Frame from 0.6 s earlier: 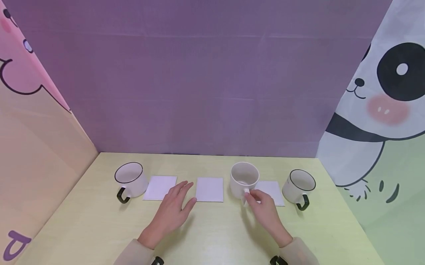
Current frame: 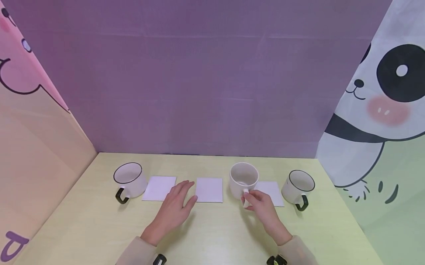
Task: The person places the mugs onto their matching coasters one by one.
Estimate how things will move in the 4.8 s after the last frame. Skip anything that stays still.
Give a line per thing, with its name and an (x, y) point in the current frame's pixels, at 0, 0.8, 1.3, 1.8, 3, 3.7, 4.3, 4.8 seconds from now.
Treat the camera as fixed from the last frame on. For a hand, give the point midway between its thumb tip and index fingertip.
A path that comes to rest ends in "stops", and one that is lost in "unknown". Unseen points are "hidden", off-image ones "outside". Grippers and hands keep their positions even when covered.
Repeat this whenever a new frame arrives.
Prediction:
left hand: (190, 188) (193, 182) (193, 181) (195, 180) (195, 183) (195, 185) stops

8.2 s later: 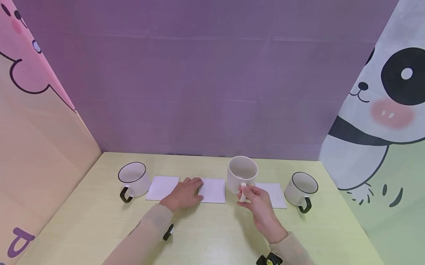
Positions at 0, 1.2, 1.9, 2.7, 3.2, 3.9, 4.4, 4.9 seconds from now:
plain white mug with white handle: (242, 176) (235, 175) (229, 174) (224, 174) (221, 174) (218, 174) stops
right hand: (234, 187) (227, 185) (221, 184) (216, 183) (214, 182) (211, 181) stops

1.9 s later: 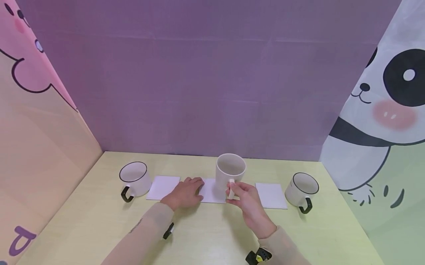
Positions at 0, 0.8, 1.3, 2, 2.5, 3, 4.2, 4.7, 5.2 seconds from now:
plain white mug with white handle: (230, 174) (225, 174) (222, 174) (219, 174) (218, 174) (217, 175) (215, 177) stops
right hand: (222, 184) (217, 183) (215, 182) (212, 181) (210, 181) (209, 181) (207, 185) (205, 189) (205, 191)

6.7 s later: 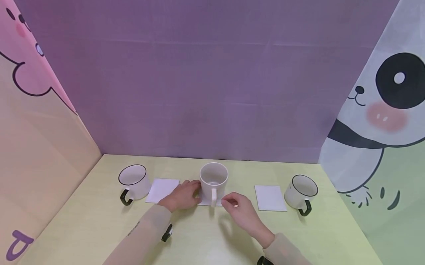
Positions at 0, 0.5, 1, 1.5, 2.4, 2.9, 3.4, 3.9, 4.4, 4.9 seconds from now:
right hand: (215, 199) (221, 199) (228, 193) (238, 187) (256, 187) (263, 186) (272, 188) (284, 189) (295, 189) (302, 191)

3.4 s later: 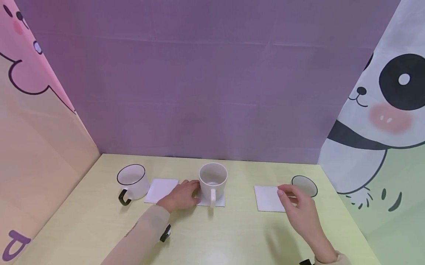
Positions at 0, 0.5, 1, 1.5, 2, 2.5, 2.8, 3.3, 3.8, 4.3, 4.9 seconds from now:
right hand: (271, 189) (283, 190) (294, 190) (301, 192) (303, 198) (302, 200) (301, 201) (296, 203) stops

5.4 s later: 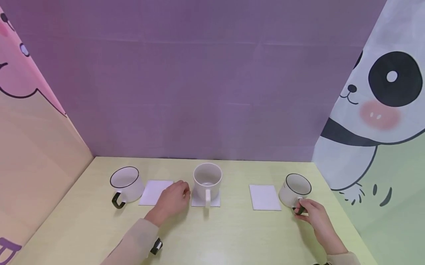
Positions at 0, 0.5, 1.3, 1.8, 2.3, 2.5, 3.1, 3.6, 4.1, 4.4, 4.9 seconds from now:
left hand: (183, 192) (180, 185) (188, 176) (194, 175) (207, 179) (213, 179) (225, 179) (235, 181) (242, 182) (245, 181) (246, 182)

